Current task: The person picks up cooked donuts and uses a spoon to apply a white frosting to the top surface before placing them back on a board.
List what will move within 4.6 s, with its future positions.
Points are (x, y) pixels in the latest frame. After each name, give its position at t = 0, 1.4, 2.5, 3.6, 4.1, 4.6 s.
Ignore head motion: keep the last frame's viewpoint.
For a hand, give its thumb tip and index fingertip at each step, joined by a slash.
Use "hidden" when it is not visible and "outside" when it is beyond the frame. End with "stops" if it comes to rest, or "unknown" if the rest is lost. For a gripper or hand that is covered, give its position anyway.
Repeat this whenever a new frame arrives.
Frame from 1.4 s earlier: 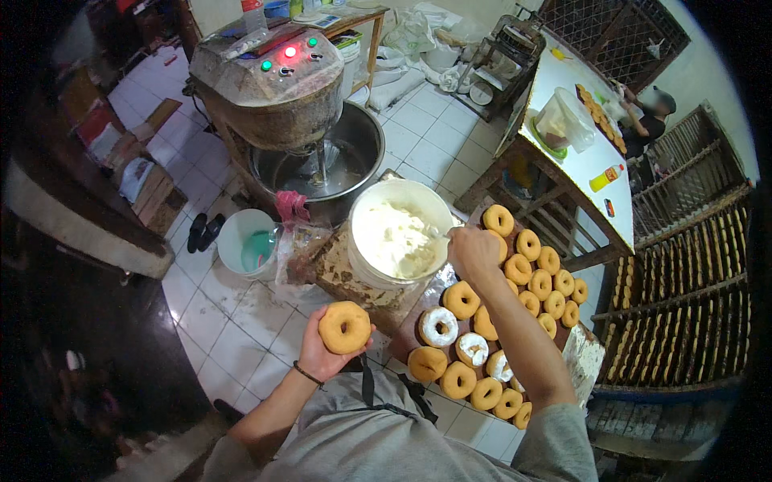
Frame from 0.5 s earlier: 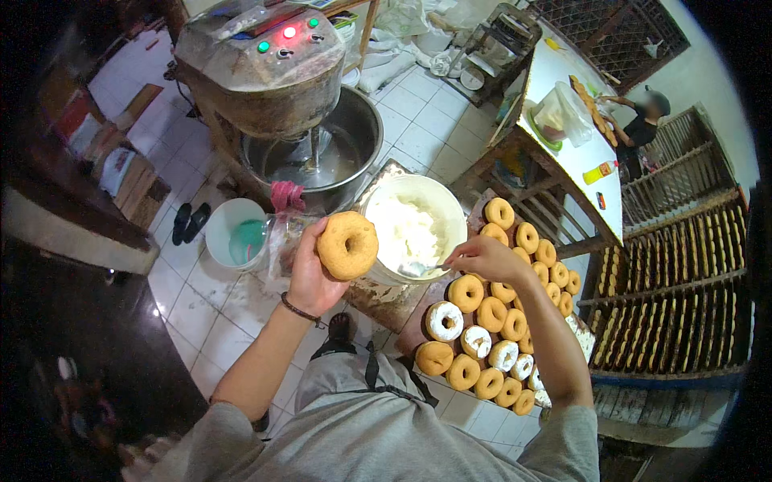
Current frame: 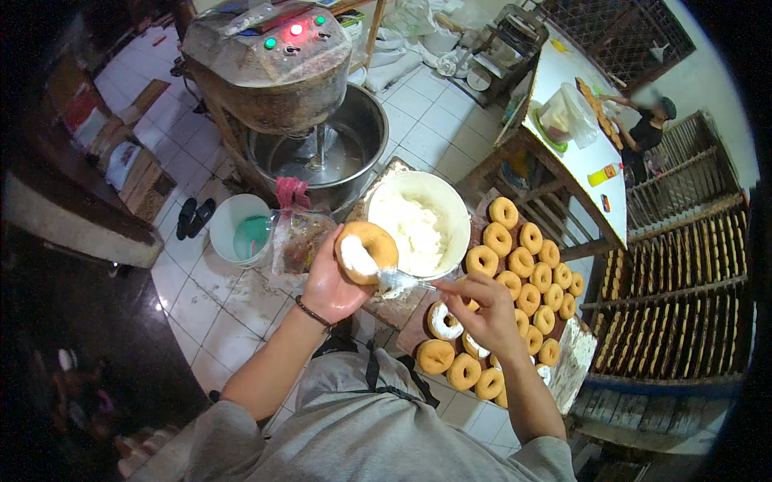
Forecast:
metal spoon: (405, 281) (455, 278) (389, 270) (536, 366) (517, 381) (496, 350)
ring donut: (365, 253) (405, 345) (365, 290) (503, 387) (496, 367) (455, 353)
left hand: (344, 226)/(380, 225) (376, 326)/(409, 318) (358, 249)/(386, 266) (501, 373)/(508, 359) (483, 348)/(504, 342) (452, 328)/(478, 330)
right hand: (446, 298)/(437, 283) (482, 297)/(481, 288) (434, 268)/(429, 265) (548, 387)/(546, 378) (535, 397)/(535, 388) (519, 360)/(520, 352)

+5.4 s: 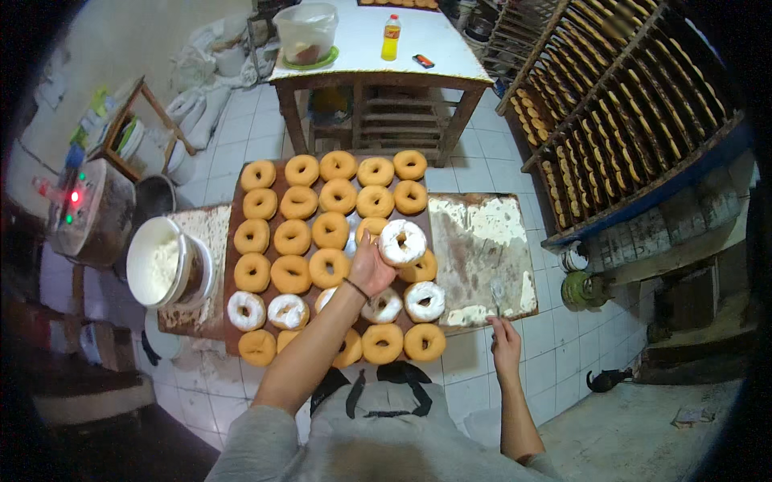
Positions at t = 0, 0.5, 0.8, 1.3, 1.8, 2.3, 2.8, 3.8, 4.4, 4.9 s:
metal spoon: (497, 301) (501, 301) (476, 261) (210, 268) (179, 283) (155, 330) (152, 321) (151, 318) (158, 340) (283, 334)
ring donut: (402, 243) (409, 229) stops
ring donut: (370, 230) (372, 233) (297, 267) (205, 360) (168, 356) (155, 321) (147, 326) (149, 348) (169, 353) (230, 371)
left hand: (364, 231)/(393, 228) (371, 236)/(354, 224) (268, 259)/(299, 244) (177, 351)/(198, 338) (144, 351)/(158, 339) (132, 327)/(141, 308) (124, 322)/(133, 308) (123, 327)/(140, 325) (138, 332)/(157, 328) (196, 376)/(211, 351)
right hand: (496, 322)/(486, 322) (503, 321)/(493, 323) (481, 283)/(471, 286) (233, 272)/(233, 266) (178, 273)/(184, 269) (161, 325)/(162, 321) (164, 319)/(157, 309) (153, 312)/(164, 307) (168, 332)/(167, 324) (315, 353)/(312, 359)

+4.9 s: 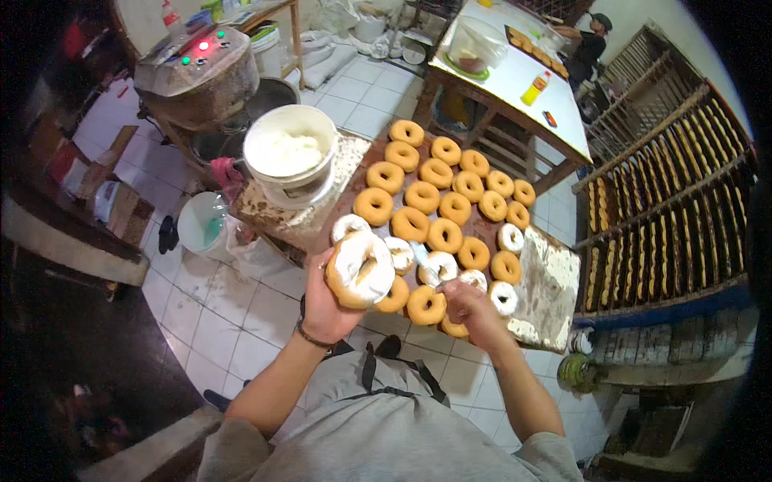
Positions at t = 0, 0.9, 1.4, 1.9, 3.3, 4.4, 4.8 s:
metal spoon: (423, 260) (386, 231) (514, 312) (528, 350) (279, 161) (269, 172) (256, 184)
ring donut: (361, 269) (340, 252) (438, 250) (484, 228) stops
ring donut: (455, 208) (455, 208) (455, 208) (448, 211) (235, 201) (238, 184) (230, 182)
left hand: (329, 255)/(364, 237) (319, 220)/(354, 220) (433, 217)/(454, 227) (448, 202)/(436, 190) (212, 186)/(240, 178) (225, 164)/(248, 160) (219, 159)/(242, 160)
right hand: (449, 287)/(436, 293) (417, 248)/(417, 253) (518, 333)/(510, 335) (530, 369)/(522, 369) (304, 158)/(301, 161) (300, 172)/(294, 162) (288, 178)/(279, 169)

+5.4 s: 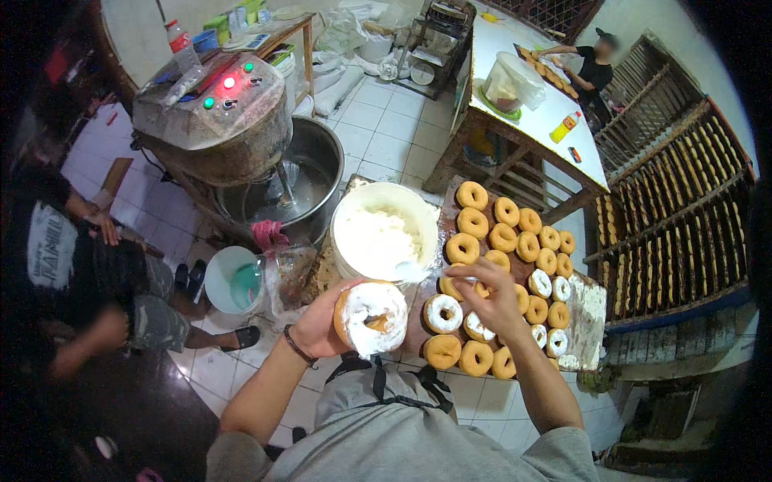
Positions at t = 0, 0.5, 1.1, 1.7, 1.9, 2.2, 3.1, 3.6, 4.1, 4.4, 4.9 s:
metal spoon: (419, 272) (500, 356) (560, 377) (568, 348) (558, 359) (542, 389) (471, 288) (384, 241) (336, 258) (358, 287) (414, 375)
ring donut: (372, 317) (464, 337) (524, 390) (515, 348) (518, 282) (518, 267) stops
ring donut: (496, 261) (496, 261) (496, 261) (496, 261) (496, 261) (492, 267) (371, 342) (294, 262) (324, 227) (325, 253) (389, 362)
left hand: (356, 277)/(392, 286) (441, 322)/(457, 309) (520, 370)/(542, 370) (512, 331)/(529, 332) (511, 268)/(521, 268) (486, 270)/(478, 253) (342, 317)/(377, 313) (269, 241)/(303, 239) (302, 215)/(332, 209) (297, 242)/(321, 224) (358, 334)/(392, 330)
right hand: (455, 290)/(450, 277) (529, 372)/(522, 361) (574, 391)/(576, 383) (575, 366)/(574, 356) (560, 381)/(560, 374) (535, 416)/(536, 410) (490, 317)/(483, 311) (413, 248)/(412, 246) (370, 279)/(365, 266) (393, 304)/(384, 292) (453, 400)/(448, 384)

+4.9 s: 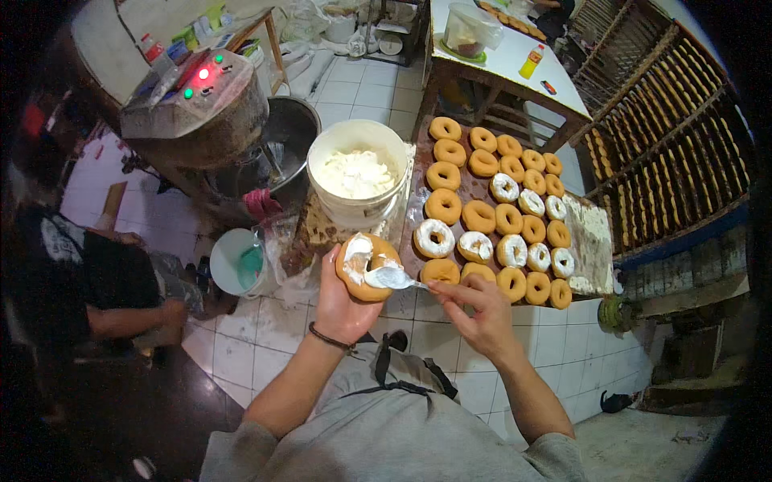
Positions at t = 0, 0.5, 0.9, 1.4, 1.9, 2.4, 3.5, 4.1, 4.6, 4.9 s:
metal spoon: (398, 280) (408, 274) (384, 186) (365, 158) (386, 151) (460, 259) (531, 305) (517, 335) (534, 363) (530, 312)
ring donut: (369, 268) (392, 296) (304, 224) (284, 167) (329, 178) (434, 293) (471, 181) stops
ring donut: (443, 176) (443, 176) (443, 176) (443, 176) (443, 176) (443, 176) (443, 176) (440, 171) (479, 203) (412, 275)
left hand: (337, 247)/(368, 237) (374, 259)/(411, 269) (287, 207)/(317, 204) (270, 159)/(300, 156) (329, 154)/(359, 169) (432, 246)/(465, 270) (448, 181)/(441, 174) (424, 167)/(430, 169) (456, 188)/(473, 189) (391, 251)/(427, 249)
right hand: (447, 305)/(436, 285) (457, 292)/(447, 276) (417, 198)/(410, 186) (392, 158)/(387, 153) (415, 161)/(409, 149) (501, 264)/(494, 249) (534, 325)/(534, 321) (517, 356)/(517, 350) (531, 387)/(530, 377) (531, 337)/(524, 333)

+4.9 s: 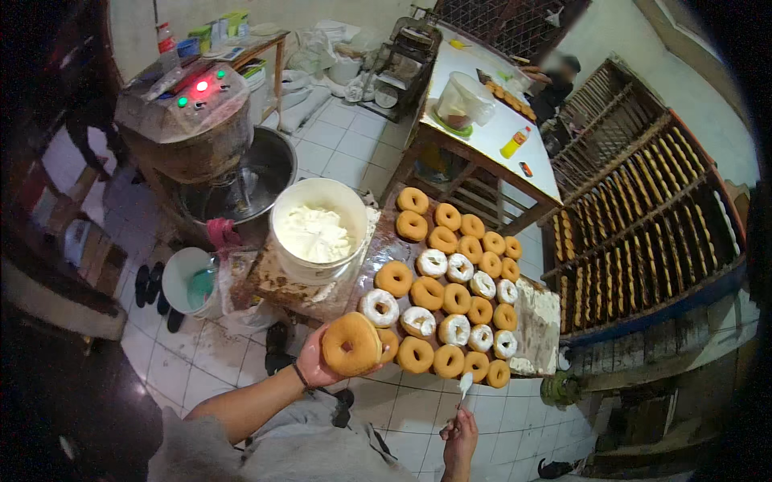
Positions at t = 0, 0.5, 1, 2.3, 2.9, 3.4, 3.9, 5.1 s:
metal spoon: (464, 389) (360, 212) (325, 223) (326, 380) (330, 203) (337, 254) (315, 254) (343, 264)
ring donut: (351, 345) (227, 257) (239, 222) (294, 360) (238, 258) (247, 210) (247, 214) (292, 314)
left hand: (335, 316)/(370, 321) (217, 240)/(244, 241) (227, 209)/(255, 210) (290, 320)/(318, 337) (231, 240)/(257, 247) (235, 199)/(263, 205) (234, 200)/(262, 206) (266, 290)/(301, 287)
right hand: (462, 413)/(456, 408) (371, 229)/(369, 223) (339, 250)/(336, 244) (366, 407)/(359, 389) (350, 205)/(348, 206) (358, 264)/(356, 265) (341, 263)/(335, 262) (371, 274)/(366, 265)

